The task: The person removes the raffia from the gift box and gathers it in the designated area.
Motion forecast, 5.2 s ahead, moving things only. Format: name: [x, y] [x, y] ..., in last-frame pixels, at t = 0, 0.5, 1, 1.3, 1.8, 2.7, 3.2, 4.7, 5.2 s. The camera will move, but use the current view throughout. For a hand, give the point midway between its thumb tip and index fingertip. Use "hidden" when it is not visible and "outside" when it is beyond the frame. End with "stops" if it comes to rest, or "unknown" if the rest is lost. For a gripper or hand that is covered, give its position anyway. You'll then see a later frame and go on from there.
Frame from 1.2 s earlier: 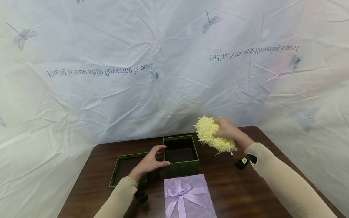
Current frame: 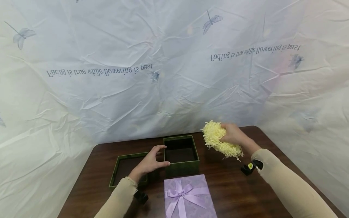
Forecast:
bunch of yellow raffia: [219, 140] [221, 143] [223, 145] [224, 146] [225, 148] [226, 152] [226, 153] [226, 156] [225, 156]
right hand: [222, 133] [224, 135] [225, 137] [226, 139] [227, 142] [227, 145] [228, 148] [225, 151] [224, 152]

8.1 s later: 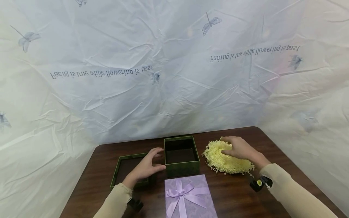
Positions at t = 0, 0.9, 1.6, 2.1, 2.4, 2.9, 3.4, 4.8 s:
left hand: [165, 159] [166, 181] [168, 190] [168, 194] stops
right hand: [223, 147] [213, 167] [208, 178] [208, 186] [208, 189] stops

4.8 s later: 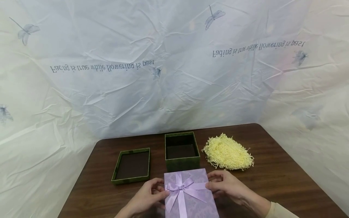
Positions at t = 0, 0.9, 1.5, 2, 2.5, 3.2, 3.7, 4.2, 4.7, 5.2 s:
purple gift box lid with bow: [190, 193] [190, 193] [189, 190] [186, 183] [185, 177] [183, 167] [182, 161] stops
left hand: [169, 190] [169, 190] [166, 185] [163, 174] [163, 169] [161, 163] [160, 162] stops
right hand: [207, 184] [208, 185] [208, 179] [207, 167] [206, 163] [207, 158] [206, 156] [209, 156] [213, 148] [210, 148]

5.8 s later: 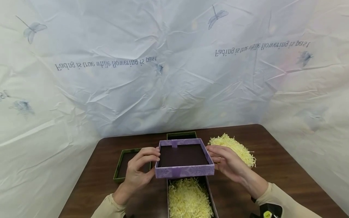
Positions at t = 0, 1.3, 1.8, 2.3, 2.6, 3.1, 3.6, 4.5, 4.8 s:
purple gift box lid with bow: [184, 157] [184, 157] [183, 156] [185, 153] [186, 153] [186, 158] [183, 160] [166, 167] [160, 170]
left hand: [160, 163] [160, 163] [159, 162] [159, 156] [157, 151] [159, 154] [159, 156] [144, 165] [139, 167]
right hand: [209, 150] [206, 152] [205, 151] [207, 149] [207, 149] [207, 153] [204, 154] [189, 155] [183, 157]

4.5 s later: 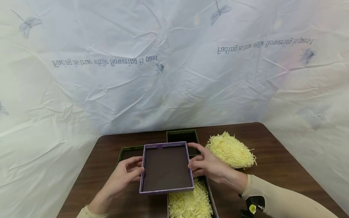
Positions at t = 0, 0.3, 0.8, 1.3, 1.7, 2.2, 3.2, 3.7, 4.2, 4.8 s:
purple gift box lid with bow: [166, 168] [161, 170] [152, 174] [144, 179] [140, 183] [134, 187] [126, 191] [124, 194] [123, 196] [123, 198]
left hand: [144, 165] [140, 168] [130, 171] [122, 175] [118, 182] [112, 186] [103, 194] [101, 196] stops
right hand: [190, 155] [184, 158] [176, 162] [168, 166] [163, 170] [155, 174] [145, 182] [145, 191] [143, 195] [142, 193]

